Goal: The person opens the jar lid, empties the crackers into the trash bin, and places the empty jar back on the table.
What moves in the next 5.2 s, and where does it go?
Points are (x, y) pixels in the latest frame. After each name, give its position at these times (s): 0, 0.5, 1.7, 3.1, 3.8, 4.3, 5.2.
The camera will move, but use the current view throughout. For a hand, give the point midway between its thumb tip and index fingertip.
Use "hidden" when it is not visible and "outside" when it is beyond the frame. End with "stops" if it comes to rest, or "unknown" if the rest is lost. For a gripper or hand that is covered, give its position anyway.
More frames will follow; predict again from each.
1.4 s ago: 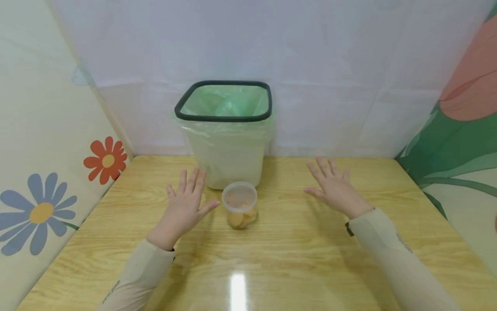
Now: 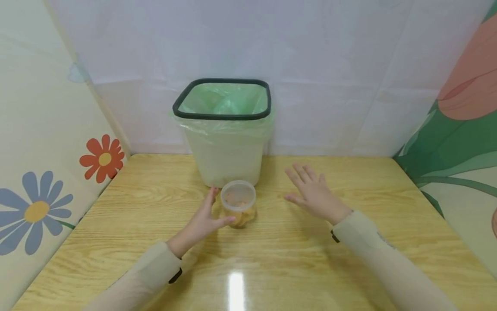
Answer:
left hand: (216, 202) (221, 207) (224, 205) (229, 200) stops

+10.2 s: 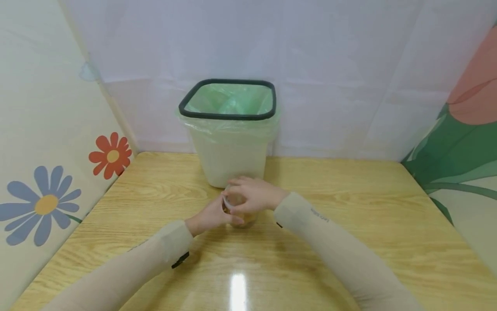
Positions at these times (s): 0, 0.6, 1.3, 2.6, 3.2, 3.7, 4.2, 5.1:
right hand: (218, 203) (219, 203) (219, 205) (222, 203) (217, 202) (220, 203) (221, 202) (227, 197)

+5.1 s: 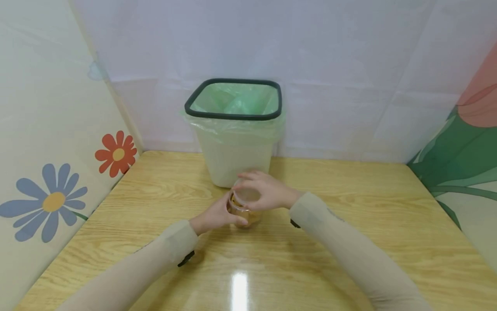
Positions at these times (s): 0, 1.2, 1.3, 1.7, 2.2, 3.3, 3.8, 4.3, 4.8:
translucent round jar lid: (248, 193) (258, 192) (259, 192) (262, 192) (265, 192) (273, 191) (276, 192) (281, 192) (285, 194)
right hand: (232, 197) (241, 196) (242, 196) (244, 196) (247, 197) (255, 196) (259, 196) (264, 197) (268, 200)

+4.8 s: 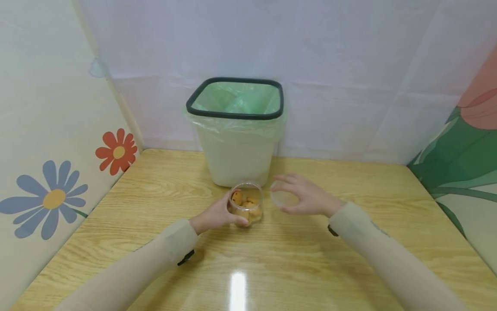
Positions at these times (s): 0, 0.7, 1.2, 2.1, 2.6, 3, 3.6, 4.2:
translucent round jar lid: (285, 194) (291, 199) (294, 203) (297, 208) (296, 210) (297, 213) stops
right hand: (268, 199) (275, 203) (277, 206) (280, 212) (280, 213) (281, 215) stops

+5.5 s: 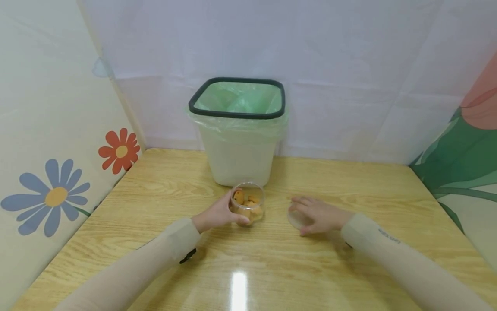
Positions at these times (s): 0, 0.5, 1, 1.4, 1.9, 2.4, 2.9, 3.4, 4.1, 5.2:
clear plastic jar of crackers: (248, 203) (248, 204) (251, 205) (250, 205) (246, 205) (240, 205) (235, 202) (230, 198) (219, 193) (200, 181)
left hand: (238, 201) (238, 201) (242, 206) (241, 203) (237, 203) (231, 202) (227, 201) (221, 200) (212, 196) (195, 182)
right hand: (286, 221) (287, 217) (290, 216) (291, 213) (293, 209) (294, 203) (293, 194) (295, 183) (295, 166) (288, 133)

